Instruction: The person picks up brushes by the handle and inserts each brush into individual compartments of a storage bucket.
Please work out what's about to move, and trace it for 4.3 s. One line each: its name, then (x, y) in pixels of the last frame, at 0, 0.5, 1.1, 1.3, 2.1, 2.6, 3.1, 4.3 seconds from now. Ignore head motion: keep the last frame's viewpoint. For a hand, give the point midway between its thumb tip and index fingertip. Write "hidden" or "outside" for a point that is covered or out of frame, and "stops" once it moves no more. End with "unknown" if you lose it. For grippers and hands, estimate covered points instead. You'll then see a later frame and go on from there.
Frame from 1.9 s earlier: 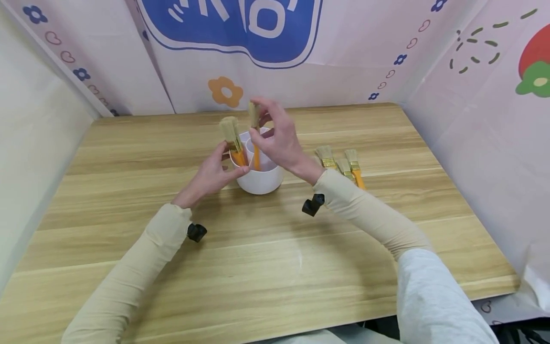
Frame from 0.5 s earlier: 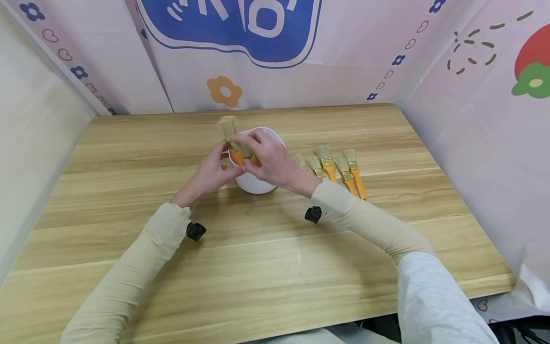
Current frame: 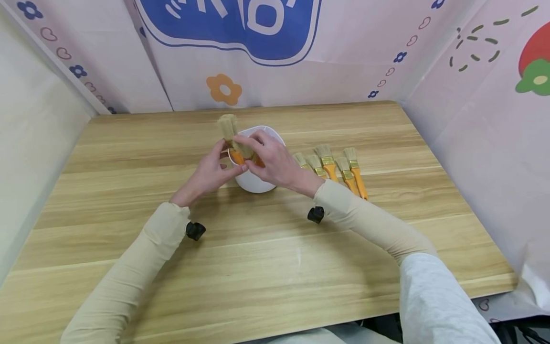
right hand: (232, 150) (237, 151) (265, 143) (276, 142) (331, 143) (341, 149) (345, 152) (349, 150)

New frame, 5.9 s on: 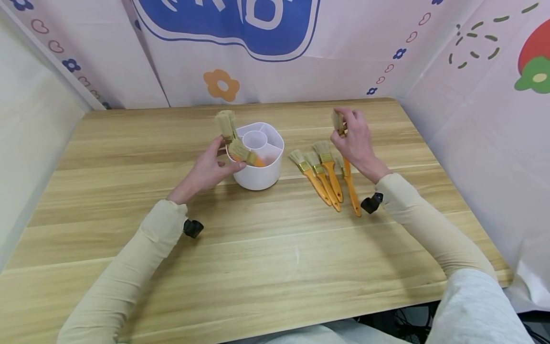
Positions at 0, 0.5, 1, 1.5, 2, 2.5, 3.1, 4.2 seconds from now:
orange-handled paintbrush: (343, 144) (335, 142) (326, 141) (319, 140) (315, 140) (315, 140) (314, 140) (295, 135)
right hand: (328, 122) (320, 120) (310, 119) (304, 119) (301, 119) (300, 120) (299, 120) (281, 115)

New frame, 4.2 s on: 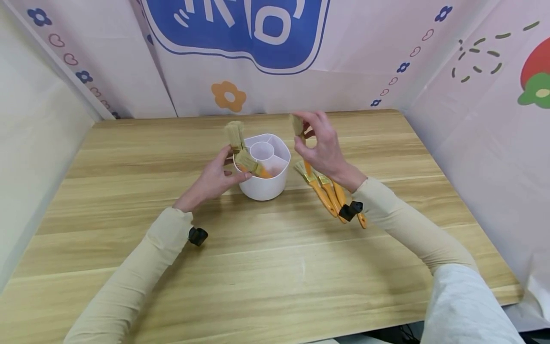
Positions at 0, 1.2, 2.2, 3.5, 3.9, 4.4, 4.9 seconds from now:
orange-handled paintbrush: (303, 146) (281, 138) (260, 136) (256, 163) stops
right hand: (288, 126) (271, 118) (253, 122) (248, 153) (246, 158) (244, 160) (264, 152)

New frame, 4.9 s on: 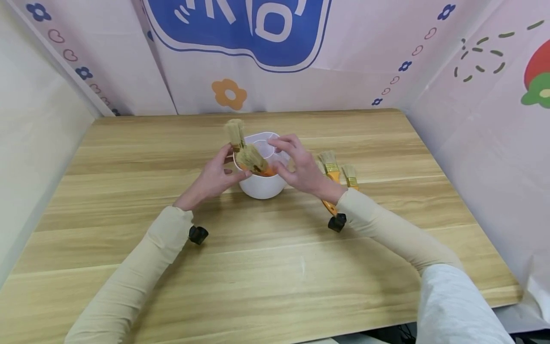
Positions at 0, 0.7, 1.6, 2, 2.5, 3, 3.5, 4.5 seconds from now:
orange-handled paintbrush: (353, 183) (353, 183) (358, 193) (358, 184) (358, 177) (361, 178) stops
right hand: (265, 151) (332, 158) (341, 168) (343, 158) (342, 152) (343, 152) (345, 151) (347, 148)

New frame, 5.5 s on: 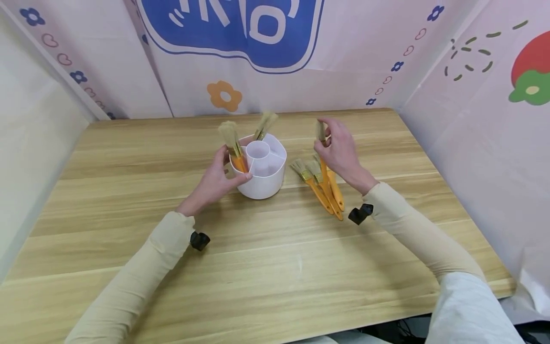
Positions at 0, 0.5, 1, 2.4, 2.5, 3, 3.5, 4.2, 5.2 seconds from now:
orange-handled paintbrush: (323, 155) (306, 149) (288, 141) (265, 148) (262, 150) (254, 156) (251, 159) (252, 161) (252, 166)
right hand: (311, 131) (295, 122) (279, 113) (254, 132) (250, 136) (237, 150) (235, 154) (234, 157) (258, 151)

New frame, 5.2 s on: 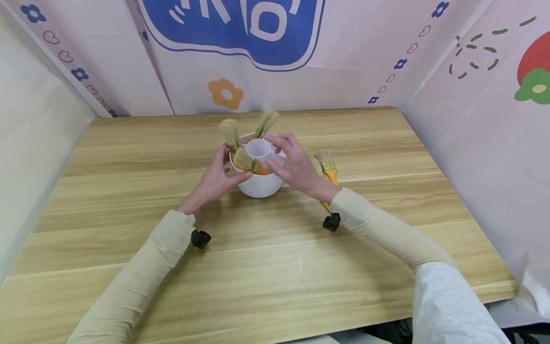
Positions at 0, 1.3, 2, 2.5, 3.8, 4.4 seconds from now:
orange-handled paintbrush: (331, 173) (334, 180) (338, 178) (340, 175) (331, 149) (323, 139)
right hand: (258, 149) (316, 157) (316, 158) (320, 151) (321, 129) (318, 120)

